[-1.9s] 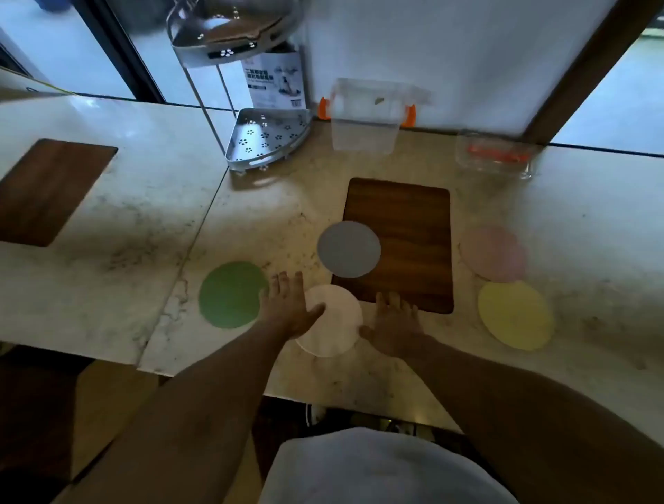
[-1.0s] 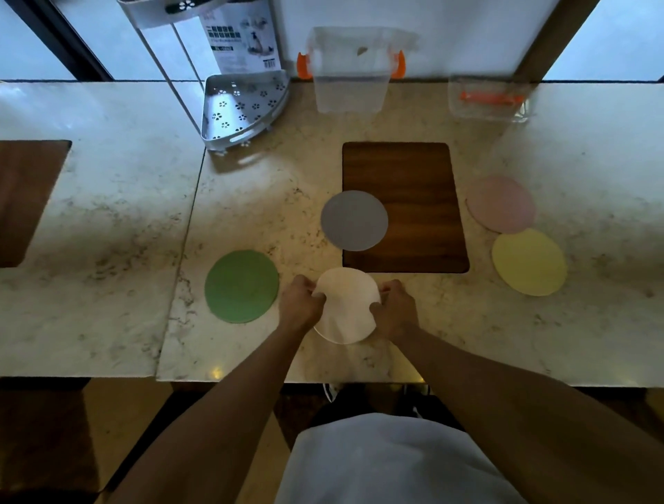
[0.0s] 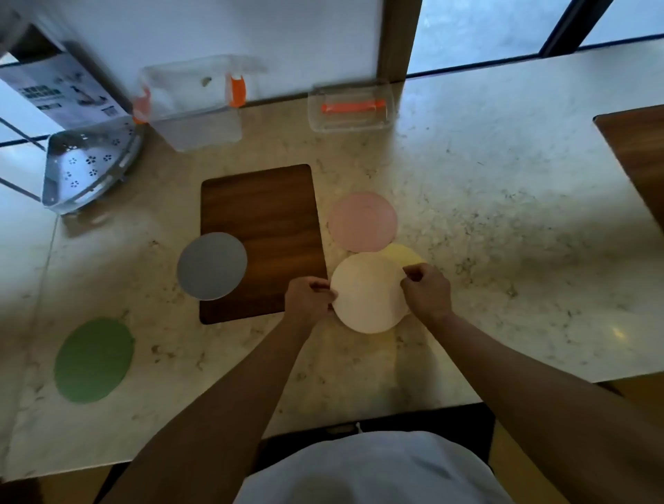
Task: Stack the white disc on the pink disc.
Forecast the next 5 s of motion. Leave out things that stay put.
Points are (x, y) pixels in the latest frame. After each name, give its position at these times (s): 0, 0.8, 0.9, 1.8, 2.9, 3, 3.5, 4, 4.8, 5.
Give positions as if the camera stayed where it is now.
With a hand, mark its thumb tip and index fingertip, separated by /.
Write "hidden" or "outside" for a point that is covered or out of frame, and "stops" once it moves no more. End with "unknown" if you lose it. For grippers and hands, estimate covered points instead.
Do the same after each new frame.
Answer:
white disc: (369, 292) (394, 279) (394, 278) (391, 289) (362, 224) (363, 218) (362, 219) (363, 219) (363, 220) (362, 230)
left hand: (335, 294)/(330, 287) (360, 286)/(356, 283) (359, 284)/(355, 282) (362, 289)/(353, 291) (327, 226)/(327, 223) (329, 221)/(328, 219) (329, 222)/(325, 223) (328, 223)/(326, 224) (343, 218)/(323, 222) (345, 225)/(325, 231)
right hand: (405, 278)/(403, 270) (424, 264)/(419, 256) (425, 263)/(421, 255) (419, 281)/(425, 277) (392, 209)/(391, 208) (392, 204)/(391, 203) (392, 205)/(391, 204) (392, 201)/(393, 205) (387, 204)/(388, 212) (383, 212)/(384, 221)

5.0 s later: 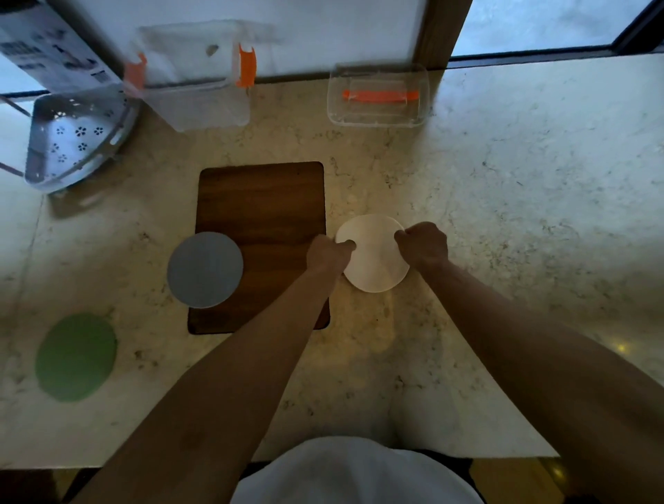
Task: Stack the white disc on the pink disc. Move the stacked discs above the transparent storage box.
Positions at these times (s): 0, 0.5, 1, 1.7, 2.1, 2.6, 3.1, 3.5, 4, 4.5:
white disc: (372, 253) (290, 277) (199, 277) (201, 268) (200, 270) (203, 268) (202, 269) (197, 269) (119, 311) (59, 363)
left hand: (354, 244)/(330, 245) (255, 280)/(261, 277) (160, 284)/(159, 281) (167, 278)/(163, 274) (163, 281)/(164, 283) (162, 282)/(165, 279) (165, 285)/(162, 285) (166, 284)/(166, 278) (73, 332)/(83, 317) (12, 384)/(16, 372)
right hand: (399, 234)/(398, 242) (315, 255)/(319, 255) (229, 253)/(237, 248) (233, 247)/(240, 242) (231, 247)/(239, 243) (234, 247)/(242, 247) (236, 247)/(235, 260) (228, 249)/(225, 263) (151, 290)/(155, 296) (102, 339)/(114, 329)

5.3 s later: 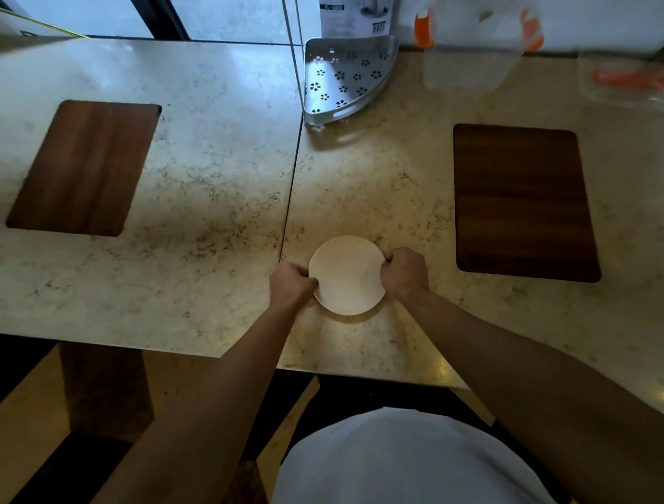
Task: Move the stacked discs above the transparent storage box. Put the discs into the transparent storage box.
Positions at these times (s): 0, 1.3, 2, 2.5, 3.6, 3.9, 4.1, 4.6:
white disc: (348, 275) (352, 276) (473, 218) (506, 120) outside (480, 5) (478, 10) (478, 14)
left hand: (311, 288)/(318, 283) (330, 265)/(322, 269) (441, 202)/(439, 211) (482, 93)/(471, 101) outside outside (449, 3)/(448, 1) (448, 2)/(444, 4)
right hand: (390, 264)/(385, 267) (383, 256)/(386, 264) (509, 198)/(507, 202) (543, 101)/(542, 107) outside (513, 6)/outside (512, 9)/(515, 2) (512, 10)/(513, 4)

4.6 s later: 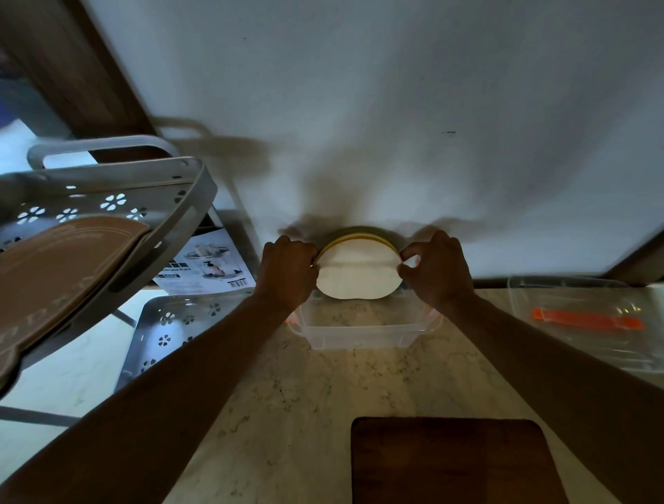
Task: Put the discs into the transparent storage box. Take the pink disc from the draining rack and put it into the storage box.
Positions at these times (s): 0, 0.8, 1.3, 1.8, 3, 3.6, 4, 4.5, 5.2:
white disc: (359, 268) (359, 271) (358, 272) (359, 275) (352, 341) stops
green disc: (359, 231) (360, 230) (358, 232) (357, 234) (344, 255) (344, 255) (344, 255) hidden hidden
pink lettered disc with hanging tab and dark backing: (52, 279) (52, 279) (52, 279) (52, 279) (66, 271) (95, 259) (64, 208) hidden (353, 391)
left hand: (317, 259)/(315, 256) (314, 263)/(315, 261) (320, 252)/(315, 252) (323, 259)/(318, 246) outside outside outside unknown
right hand: (401, 263)/(402, 254) (401, 264)/(404, 255) (398, 258)/(405, 253) (385, 271)/(400, 233) outside (4, 335)/(38, 361) outside unknown

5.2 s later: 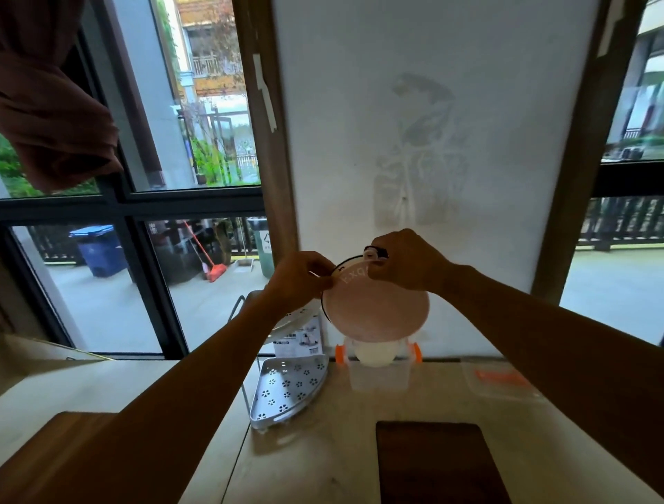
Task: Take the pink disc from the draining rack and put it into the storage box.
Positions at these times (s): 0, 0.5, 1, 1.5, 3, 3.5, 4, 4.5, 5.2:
pink lettered disc with hanging tab and dark backing: (376, 298) (381, 304) (380, 313) (375, 316) (376, 319) (380, 323) (377, 346) (377, 356) (377, 356)
left hand: (334, 281)/(335, 273) (344, 276)/(350, 279) (344, 278)/(348, 284) (346, 280)/(348, 286) (354, 289)/(351, 285) (352, 300)/(355, 300) (349, 322)/(355, 320) (351, 330)/(357, 328) (351, 332)/(355, 330)
right hand: (372, 269)/(386, 268) (382, 261)/(395, 273) (381, 260)/(392, 278) (381, 265)/(384, 271) (396, 290)/(397, 290) (399, 294)/(397, 297) (390, 321)/(393, 321) (389, 327)/(392, 328) (390, 327)/(388, 324)

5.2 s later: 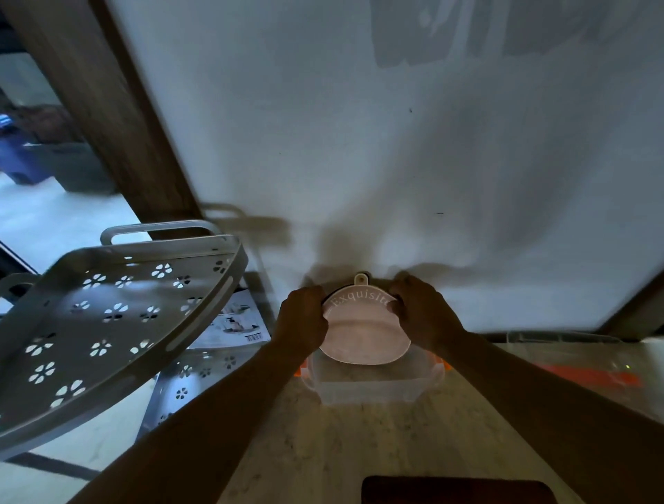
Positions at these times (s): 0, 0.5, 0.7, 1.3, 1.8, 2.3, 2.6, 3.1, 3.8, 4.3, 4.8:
left hand: (315, 314)/(324, 306) (318, 317)/(322, 308) (317, 310)/(323, 307) (323, 307)/(331, 304) (326, 307)/(329, 306) (337, 310)/(333, 296) (341, 318)/(335, 297) (332, 316)/(333, 307) (331, 311)/(335, 300) (341, 333)/(337, 311) (333, 316)/(336, 307)
right hand: (391, 302)/(388, 294) (388, 303)/(387, 296) (390, 304)/(390, 297) (393, 302)/(391, 296) (396, 307)/(396, 296) (396, 313)/(396, 296) (394, 312)/(393, 293) (391, 316)/(392, 303) (392, 317)/(391, 309) (390, 323)/(393, 314) (393, 317)/(392, 308)

